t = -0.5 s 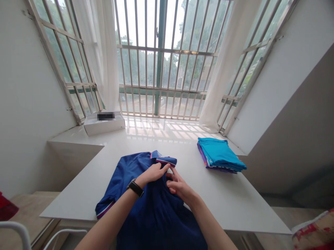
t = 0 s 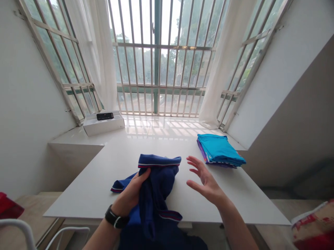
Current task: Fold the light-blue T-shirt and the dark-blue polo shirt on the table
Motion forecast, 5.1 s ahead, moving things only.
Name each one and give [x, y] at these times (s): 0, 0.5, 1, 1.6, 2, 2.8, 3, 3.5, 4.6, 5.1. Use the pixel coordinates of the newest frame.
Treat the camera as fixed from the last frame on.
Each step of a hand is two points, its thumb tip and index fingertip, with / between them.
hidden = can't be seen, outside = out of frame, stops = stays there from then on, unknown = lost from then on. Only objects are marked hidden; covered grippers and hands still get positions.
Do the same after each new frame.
dark-blue polo shirt: [154, 201] [169, 209] [172, 189] [165, 185] [164, 175] [162, 170] [162, 171] [163, 171] [158, 173] [156, 172]
left hand: [152, 168]/[159, 168] [155, 182]/[164, 180] [128, 164]/[136, 144] [159, 167]/[156, 157] [158, 153]/[156, 146] [154, 144]/[151, 146] [156, 152]/[153, 150] [150, 199]/[154, 191] [139, 151]/[138, 153] [135, 148]/[133, 150]
right hand: [186, 185]/[185, 162] [194, 177]/[190, 172] [241, 117]/[236, 123] [172, 164]/[174, 157] [170, 156]/[173, 149] [177, 149]/[176, 150] [175, 156]/[174, 156] [176, 155]/[175, 157] [169, 154]/[168, 155] [161, 173]/[163, 175]

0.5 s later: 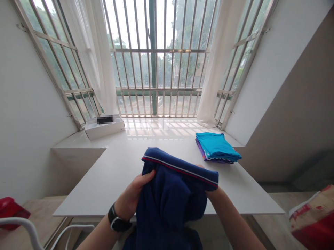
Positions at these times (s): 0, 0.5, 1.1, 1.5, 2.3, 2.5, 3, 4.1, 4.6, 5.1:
dark-blue polo shirt: [170, 201] [171, 181] [166, 183] [165, 174] [163, 169] [163, 171] [163, 170] [159, 172] [157, 171] [154, 176]
left hand: [156, 177]/[164, 176] [131, 162]/[138, 144] [160, 166]/[157, 157] [158, 153]/[157, 147] [155, 145]/[152, 147] [156, 152]/[154, 151] [152, 195]/[156, 189] [141, 151]/[139, 154] [136, 149]/[135, 151] [134, 186]/[138, 178]
right hand: [192, 172]/[188, 168] [229, 116]/[226, 121] [172, 163]/[173, 156] [170, 155]/[173, 149] [176, 149]/[175, 149] [174, 156]/[174, 155] [176, 154]/[175, 156] [169, 153]/[168, 154] [161, 171]/[164, 173] [160, 171]/[163, 175]

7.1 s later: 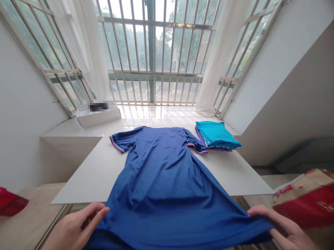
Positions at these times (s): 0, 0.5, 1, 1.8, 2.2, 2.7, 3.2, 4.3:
dark-blue polo shirt: [164, 182] [163, 184] [166, 173] [162, 172] [161, 169] [162, 166] [161, 167] [161, 159]

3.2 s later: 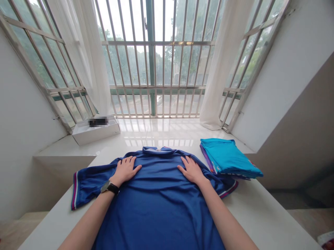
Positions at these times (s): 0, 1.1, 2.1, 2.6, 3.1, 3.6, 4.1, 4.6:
dark-blue polo shirt: [159, 200] [159, 188] [161, 191] [160, 194] [159, 195] [159, 196] [158, 193] [150, 193]
left hand: [140, 163]/[136, 156] [152, 148]/[152, 144] [167, 150]/[167, 148] [166, 151]/[167, 152] [160, 154]/[160, 154] [163, 150]/[161, 154] [152, 149]/[150, 152] [146, 152]/[145, 153]
right hand: [178, 166]/[182, 157] [179, 164]/[182, 157] [179, 164]/[181, 157] [179, 164]/[181, 157] [179, 165]/[181, 158] [179, 164]/[181, 158] [181, 161]/[180, 158] [167, 147]/[170, 145]

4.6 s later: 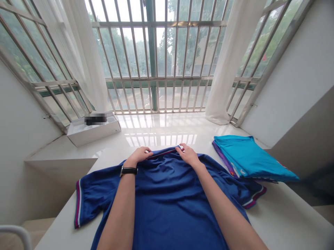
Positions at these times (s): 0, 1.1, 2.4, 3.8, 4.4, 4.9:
left hand: [153, 153]/[152, 154] [162, 154]/[158, 159] [173, 157]/[168, 162] [167, 153]/[161, 159] [161, 147]/[161, 146] [176, 150]/[174, 143]
right hand: [177, 147]/[179, 144] [179, 150]/[181, 155] [175, 159]/[176, 161] [178, 151]/[181, 152] [181, 146]/[180, 144] [181, 145]/[181, 145]

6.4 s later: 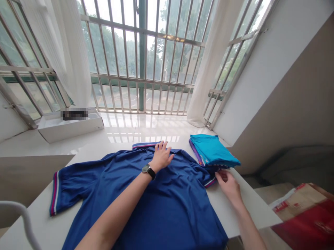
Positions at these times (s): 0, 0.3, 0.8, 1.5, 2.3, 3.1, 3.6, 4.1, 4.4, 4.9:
dark-blue polo shirt: [149, 200] [149, 207] [137, 216] [145, 200] [142, 194] stops
left hand: [172, 155]/[170, 149] [173, 163]/[172, 155] [162, 168]/[161, 157] [168, 156]/[166, 148] [179, 151]/[180, 152] [165, 145]/[168, 149] [158, 157]/[157, 152] [170, 148]/[168, 150] [170, 144]/[167, 149] [170, 144]/[169, 146]
right hand: [216, 172]/[217, 173] [211, 173]/[214, 174] [195, 169]/[193, 168] [200, 154]/[198, 156] [192, 159]/[193, 159] [184, 149]/[179, 150] [177, 152]/[176, 151] [172, 160]/[170, 156] [173, 159]/[172, 158] [178, 158]/[178, 160]

